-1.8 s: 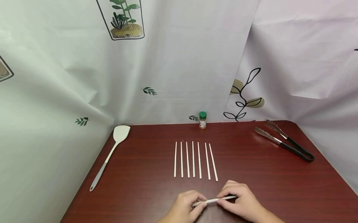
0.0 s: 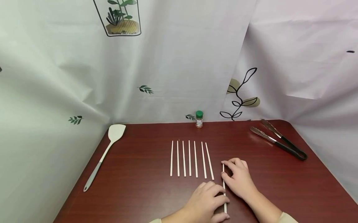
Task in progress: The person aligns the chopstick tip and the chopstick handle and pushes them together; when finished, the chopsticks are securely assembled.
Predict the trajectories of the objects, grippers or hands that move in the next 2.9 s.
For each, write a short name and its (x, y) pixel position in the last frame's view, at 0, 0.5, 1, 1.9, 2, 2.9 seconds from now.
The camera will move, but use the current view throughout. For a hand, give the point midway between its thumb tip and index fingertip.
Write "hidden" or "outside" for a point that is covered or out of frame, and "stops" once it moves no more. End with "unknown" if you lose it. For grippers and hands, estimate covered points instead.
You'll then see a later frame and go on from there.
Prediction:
white chopstick: (224, 188) (222, 175) (220, 166) (218, 164) (218, 163) (217, 160)
left hand: (227, 213) (227, 196) (225, 184) (222, 180) (222, 179) (220, 175)
right hand: (221, 169) (217, 158) (214, 152) stops

